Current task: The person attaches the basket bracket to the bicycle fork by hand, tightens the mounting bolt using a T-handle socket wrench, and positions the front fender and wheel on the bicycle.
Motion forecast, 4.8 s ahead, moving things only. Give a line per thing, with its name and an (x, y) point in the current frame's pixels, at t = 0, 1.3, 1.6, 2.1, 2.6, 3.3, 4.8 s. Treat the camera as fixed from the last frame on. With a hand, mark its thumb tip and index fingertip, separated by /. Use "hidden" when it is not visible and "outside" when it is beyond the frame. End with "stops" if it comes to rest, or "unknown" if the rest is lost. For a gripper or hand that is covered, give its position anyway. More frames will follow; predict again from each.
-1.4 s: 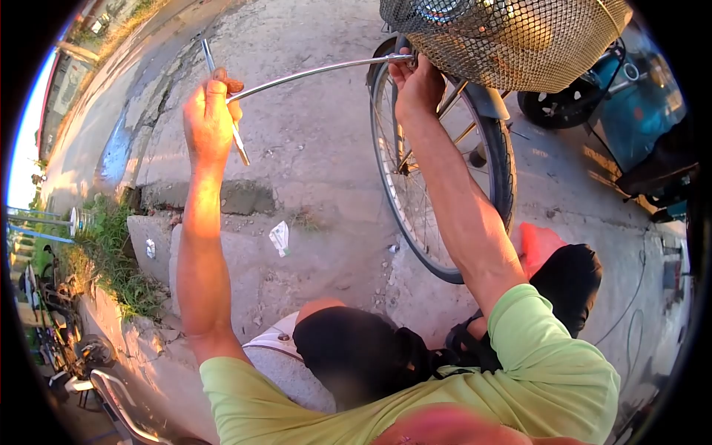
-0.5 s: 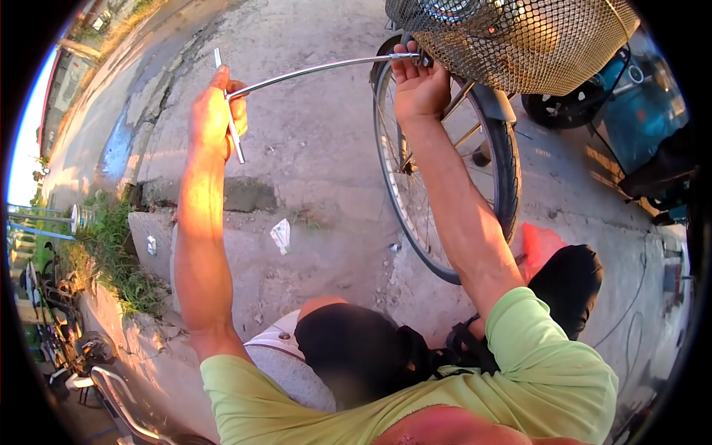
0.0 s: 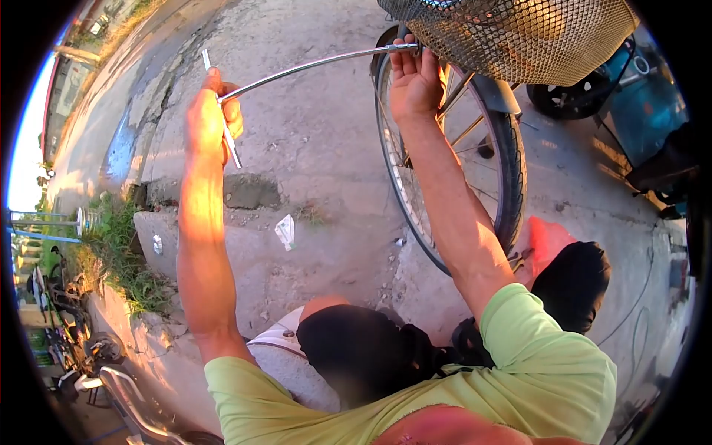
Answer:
chrome T-handle socket wrench: (291, 71) (294, 70) (296, 71) (310, 83) (316, 94) (313, 88) (301, 81)
bicycle with front wheel, fender and wire basket: (467, 125) (467, 125) (467, 125) (443, 133) (441, 128) (441, 123) (467, 121)
left hand: (213, 72)/(235, 90) (226, 72)/(243, 86) (240, 77)/(244, 91) (257, 89)/(261, 102) (267, 102)/(270, 116) (257, 95)/(263, 109) (235, 81)/(263, 92)
right hand: (433, 50)/(423, 39) (391, 102)/(378, 101) (493, 243)/(477, 232) (493, 166)/(504, 122) (493, 166)/(504, 121) (494, 160)/(504, 118) (439, 49)/(421, 44)

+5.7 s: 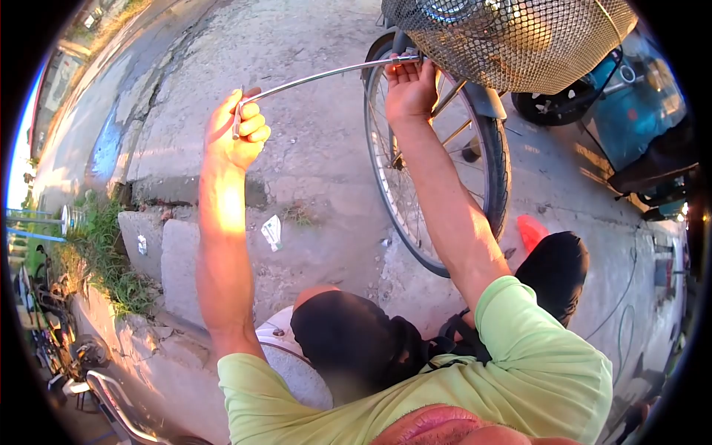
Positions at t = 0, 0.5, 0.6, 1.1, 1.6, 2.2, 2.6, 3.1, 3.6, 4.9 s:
left hand: (238, 93)/(253, 91) (236, 94)/(244, 93) (235, 94)/(242, 93) (235, 96)/(245, 94) (235, 92)/(241, 85) (231, 92)/(241, 85) (232, 90)/(242, 85) (237, 93)/(231, 77) (255, 86)/(259, 99) (256, 77)/(251, 94)

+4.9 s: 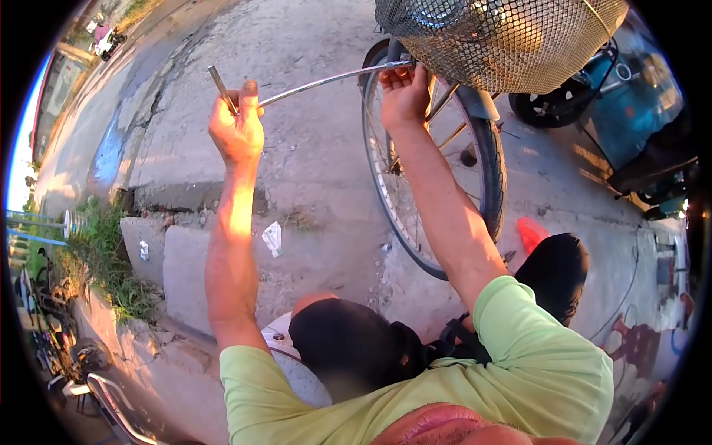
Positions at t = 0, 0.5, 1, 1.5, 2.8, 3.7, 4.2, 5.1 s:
chrome T-handle socket wrench: (309, 86) (309, 88) (310, 84) (303, 86) (310, 97) (304, 91) (302, 100) (312, 86)
bicycle with front wheel, fender and wire basket: (449, 128) (449, 128) (449, 128) (449, 128) (419, 124) (424, 125) (413, 123) (442, 125)
left hand: (253, 85)/(249, 101) (239, 80)/(240, 87) (252, 78)/(244, 88) (237, 80)/(243, 83) (260, 91)/(255, 97) (249, 89)/(251, 94) (266, 100)/(262, 103) (273, 99)/(258, 79)
right hand: (421, 61)/(404, 60) (422, 62)/(404, 63) (424, 61)/(405, 63) (391, 160)/(377, 147) (473, 167)/(477, 135) (491, 161)/(486, 126) (489, 158)/(484, 126) (418, 71)/(396, 76)

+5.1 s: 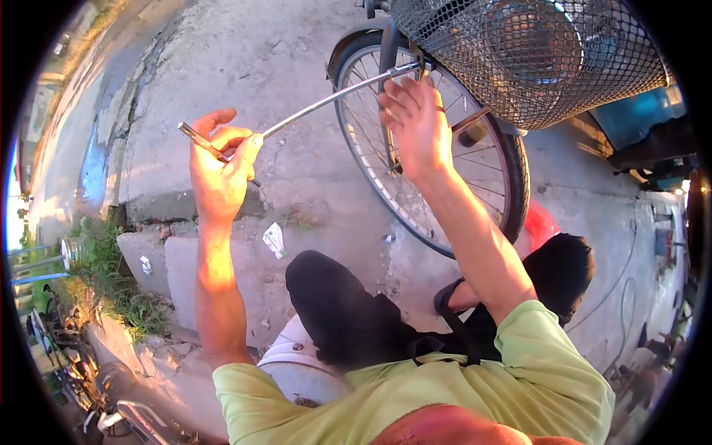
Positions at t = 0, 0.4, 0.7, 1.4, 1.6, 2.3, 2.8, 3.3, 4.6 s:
chrome T-handle socket wrench: (303, 112) (310, 104) (304, 108) (312, 117) (307, 117) (298, 121) (301, 119) (300, 127) (303, 119)
left hand: (258, 138)/(233, 112) (260, 137)/(231, 110) (254, 147)/(229, 119) (200, 133)/(239, 144) (194, 130)/(237, 146) (190, 116)/(238, 146) (187, 114)/(241, 149) (203, 126)/(247, 154) (252, 134)/(253, 135)
right hand: (427, 79)/(399, 81) (426, 58)/(399, 57) (433, 61)/(399, 59) stops

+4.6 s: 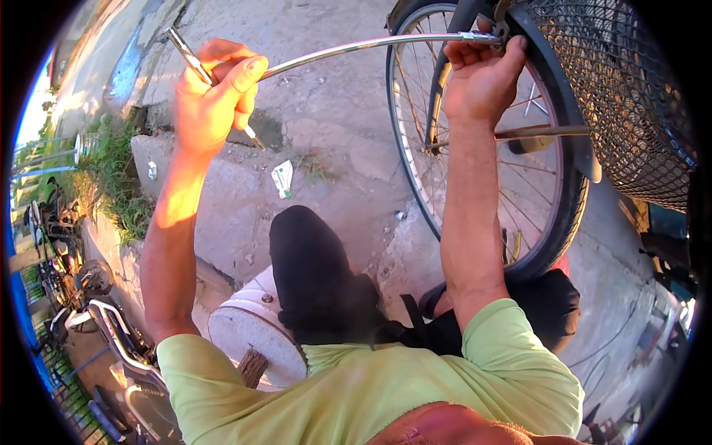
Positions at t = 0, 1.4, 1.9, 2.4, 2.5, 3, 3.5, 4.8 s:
chrome T-handle socket wrench: (325, 53) (330, 66) (321, 66) (296, 140) (303, 160) (375, 205) (368, 156) (368, 156)
left hand: (254, 60)/(259, 61) (282, 101)/(275, 91) (277, 96)/(270, 90) (258, 122)/(268, 140) (296, 142)/(295, 157) (398, 175)/(389, 166) (483, 45)/(494, 71) (498, 32)/(517, 57)
right hand: (524, 49)/(480, 24) (526, 49)/(487, 28) (518, 45)/(477, 24) (435, 86)/(441, 70) (408, 123)/(412, 99) (587, 218)/(594, 194) (590, 186)/(566, 176) (587, 192)/(566, 172)

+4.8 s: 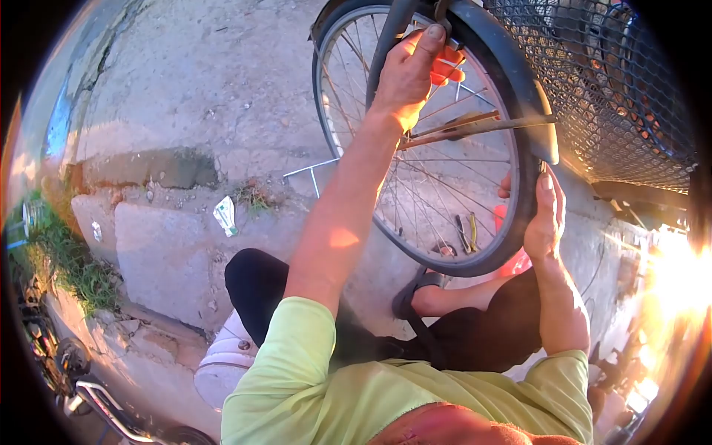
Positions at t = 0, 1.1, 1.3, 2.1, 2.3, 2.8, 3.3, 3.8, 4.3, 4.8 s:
chrome T-handle socket wrench: (315, 182) (315, 182) (315, 182) (305, 187) (256, 165) (149, 173) (182, 218) (524, 295) (345, 123) (295, 159)
bicycle with front wheel, fender and wire basket: (438, 131) (430, 137) (425, 136) (436, 126) (429, 126) (490, 155) stops
left hand: (438, 29)/(456, 51) (359, 162)/(359, 153) (308, 160)/(304, 157) (305, 166)/(296, 166) (264, 142)/(250, 147) (110, 156)/(136, 135) (139, 148)/(166, 123) (101, 231)/(191, 145) (82, 171)/(183, 142) (107, 121)/(173, 145)
right hand: (545, 174)/(518, 157) (551, 170)/(516, 160) (552, 170)/(518, 157) (543, 169)/(519, 160) (546, 175)/(556, 147) (462, 78)/(404, 76) (463, 46)/(426, 35) (468, 43)/(428, 17) (466, 44)/(427, 14) (462, 45)/(425, 16)

